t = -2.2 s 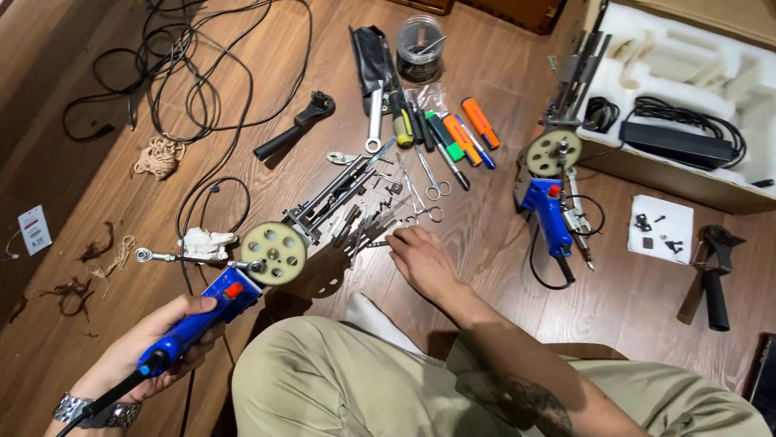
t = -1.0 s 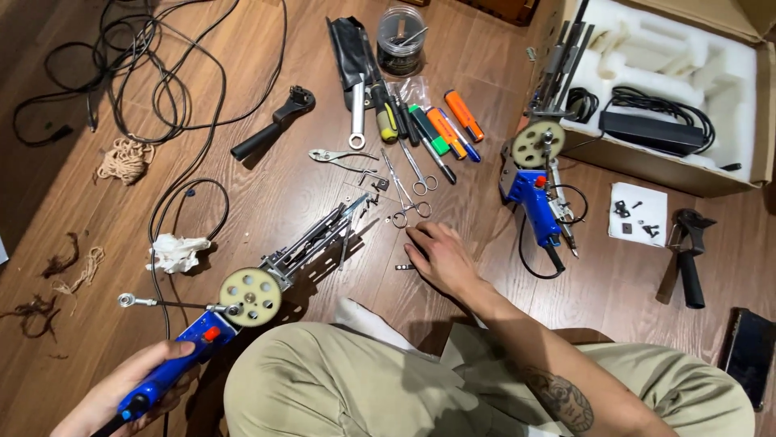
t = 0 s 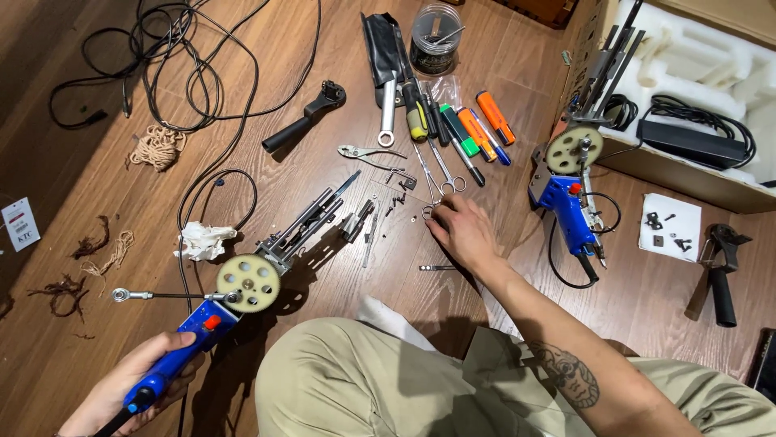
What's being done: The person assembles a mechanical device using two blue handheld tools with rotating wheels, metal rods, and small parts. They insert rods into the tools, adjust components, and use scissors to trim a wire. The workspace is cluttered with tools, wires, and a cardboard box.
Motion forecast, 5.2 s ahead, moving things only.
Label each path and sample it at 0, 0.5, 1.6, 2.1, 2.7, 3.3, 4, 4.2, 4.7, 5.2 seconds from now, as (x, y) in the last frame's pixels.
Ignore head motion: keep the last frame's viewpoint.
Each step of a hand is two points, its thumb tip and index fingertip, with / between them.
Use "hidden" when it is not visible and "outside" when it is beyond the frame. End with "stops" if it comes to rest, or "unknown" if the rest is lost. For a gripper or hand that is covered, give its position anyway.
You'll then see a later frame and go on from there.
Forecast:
blue tufting gun with cream wheel: (247, 284) (260, 274) (264, 264) (270, 276) (322, 283) (348, 280) (333, 286) stops
long steel forceps scissors: (433, 186) (438, 177) (457, 169) (461, 176) stops
thin metal blade: (436, 267) (436, 267) (436, 267) (436, 267) (460, 258) (477, 232) (513, 231) (487, 249) (465, 233) (449, 239)
thin metal blade: (438, 268) (438, 268) (438, 268) (438, 268) (460, 259) (476, 233) (479, 256) (480, 262) (482, 277) (482, 277)
left hand: (196, 333)/(199, 363) (206, 323)/(210, 342) (209, 321)/(215, 335) (212, 331)/(216, 350) (263, 318)/(249, 341) (297, 305)/(284, 314) (280, 308)/(279, 320) stops
right hand: (428, 224)/(434, 216) (438, 217)/(449, 213) (449, 209)/(458, 201) (415, 220)/(415, 216) (457, 264)/(456, 257) (482, 234)/(489, 226) (498, 238)/(497, 233) (478, 259)/(477, 249) (475, 241)/(471, 231) (454, 243)/(452, 236)

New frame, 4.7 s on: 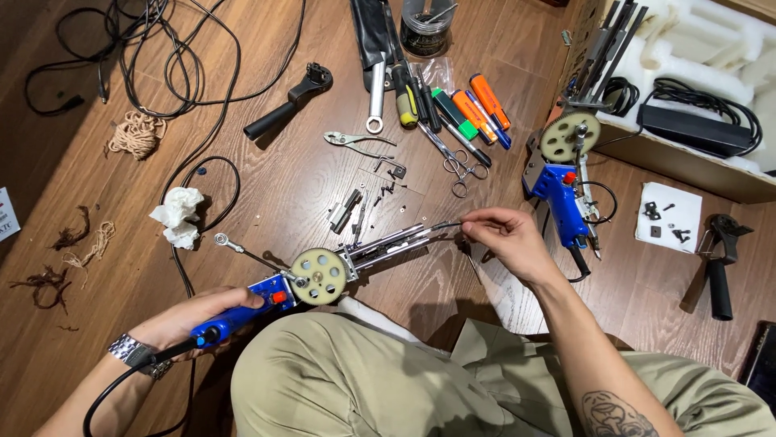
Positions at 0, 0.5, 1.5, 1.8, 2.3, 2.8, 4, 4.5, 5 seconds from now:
blue tufting gun with cream wheel: (318, 277) (318, 277) (319, 276) (318, 277) (317, 275) (317, 275) (319, 275) (317, 278) (332, 269)
thin metal blade: (451, 223) (434, 229) (426, 229) (426, 229) (426, 229) (428, 225) (424, 230) hidden hidden
left hand: (260, 300)/(264, 313) (261, 300)/(264, 315) (263, 302)/(255, 309) (263, 301)/(255, 309) (264, 300)/(256, 308) (264, 302)/(255, 309) (264, 302)/(256, 312) (260, 290)/(267, 293) unknown
right hand: (466, 230)/(462, 220) (444, 232)/(442, 225) (439, 233)/(432, 227) (438, 233)/(433, 228) (437, 233)/(434, 229) (435, 232)/(429, 225) (431, 237)/(429, 231) (442, 240)/(435, 230) (519, 197)/(518, 194)

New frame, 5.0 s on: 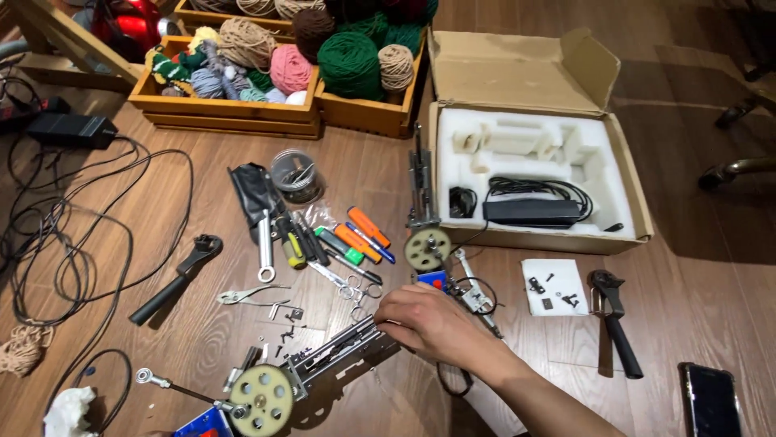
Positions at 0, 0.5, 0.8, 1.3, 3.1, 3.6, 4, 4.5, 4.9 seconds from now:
blue tufting gun with cream wheel: outside (253, 426) (260, 417) (246, 426) hidden (251, 408) (257, 406) (269, 402) (273, 410)
thin metal blade: hidden (392, 333) (386, 342) (366, 346) (393, 293) (424, 271) (417, 267) (403, 294) (394, 305)
right hand: (376, 330)/(378, 324) (399, 340)/(395, 334) (389, 350)/(386, 346) (373, 353)/(370, 348) (406, 296)/(398, 288) (433, 277)/(435, 262) (438, 274)/(431, 259) (425, 295)/(420, 280) (411, 310)/(404, 300)

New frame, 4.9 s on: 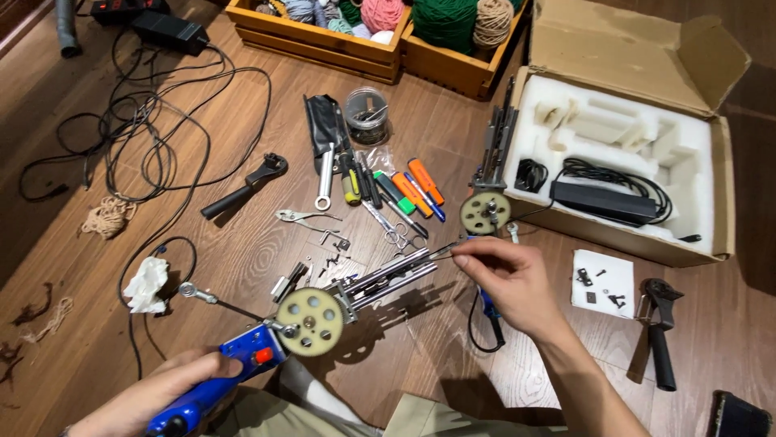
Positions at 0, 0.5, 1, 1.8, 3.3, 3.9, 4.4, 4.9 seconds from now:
blue tufting gun with cream wheel: (309, 322) (312, 326) (288, 313) (260, 334) (226, 262) (246, 253) (244, 254) (252, 257)
thin metal blade: (443, 255) (431, 259) (410, 264) (377, 284) (352, 264) hidden hidden hidden
small metal slider block: (289, 283) (289, 283) (289, 283) (289, 283) (289, 283) (289, 283) (300, 288) (386, 270)
left hand: (228, 368)/(252, 366) (237, 359)/(260, 375) (225, 338)/(220, 359) (205, 343)/(193, 365) (229, 338)/(229, 340) (249, 322)/(242, 326) (242, 322)/(234, 328) (249, 331)/(243, 333)
right hand: (458, 263)/(454, 252) (443, 262)/(443, 253) (413, 272)/(420, 254) (378, 291)/(385, 274) (353, 277)/(350, 273) (294, 296)/(298, 270) (300, 307)/(302, 275) (380, 285)/(392, 254)

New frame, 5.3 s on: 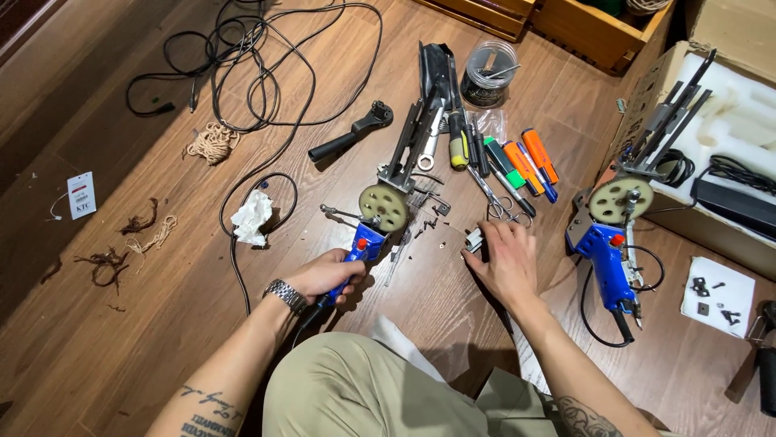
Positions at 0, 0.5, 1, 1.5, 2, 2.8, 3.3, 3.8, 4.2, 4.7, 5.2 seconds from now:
thin metal blade: hidden hidden (472, 175) (466, 174) (478, 160) (503, 133) (500, 126) (471, 106) (472, 102) (475, 106) (471, 111)
left hand: (366, 276)/(358, 279) (377, 262)/(366, 277) (379, 252)/(363, 274) (375, 256)/(359, 275) (375, 249)/(363, 276) (356, 252)/(337, 269) (355, 224)/(323, 221) (419, 114)/(428, 98) (458, 101)/(471, 100) (467, 116)/(479, 105) (472, 118)/(479, 106)
right hand: (467, 256)/(481, 226) (465, 245)/(477, 224) (480, 193)/(471, 184) (460, 190)/(460, 179) (452, 191)/(453, 181) (520, 146)/(528, 133) (521, 112)/(525, 90) (488, 88)/(496, 72) (487, 83)/(495, 71) (485, 89)/(492, 79) (479, 97)/(486, 88)

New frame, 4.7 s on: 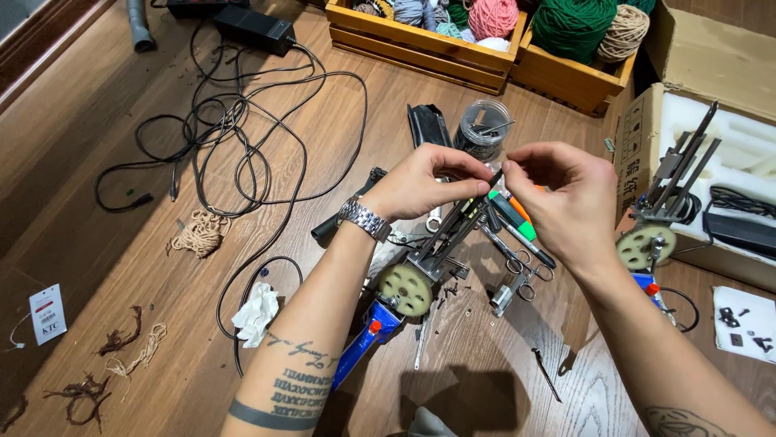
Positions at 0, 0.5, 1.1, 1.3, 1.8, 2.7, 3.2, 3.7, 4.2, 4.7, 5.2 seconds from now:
left hand: (486, 190)/(496, 176) (490, 190)/(495, 176) (485, 185)/(493, 175) (473, 182)/(480, 168) (478, 188)/(486, 182) (483, 197)/(490, 195) (480, 188)/(487, 191) (477, 192)/(486, 190) (489, 194)/(491, 197) (483, 197)/(489, 197) (482, 200)/(486, 202)
right hand: (505, 164)/(511, 154) (498, 171)/(504, 162) (494, 173)/(500, 164) (493, 172)/(500, 163) (497, 177)/(500, 174) (503, 190)/(504, 173) (497, 191)/(497, 178) (497, 186)/(500, 175) (500, 191)/(504, 174) (502, 207)/(501, 186) (506, 197)/(508, 173)

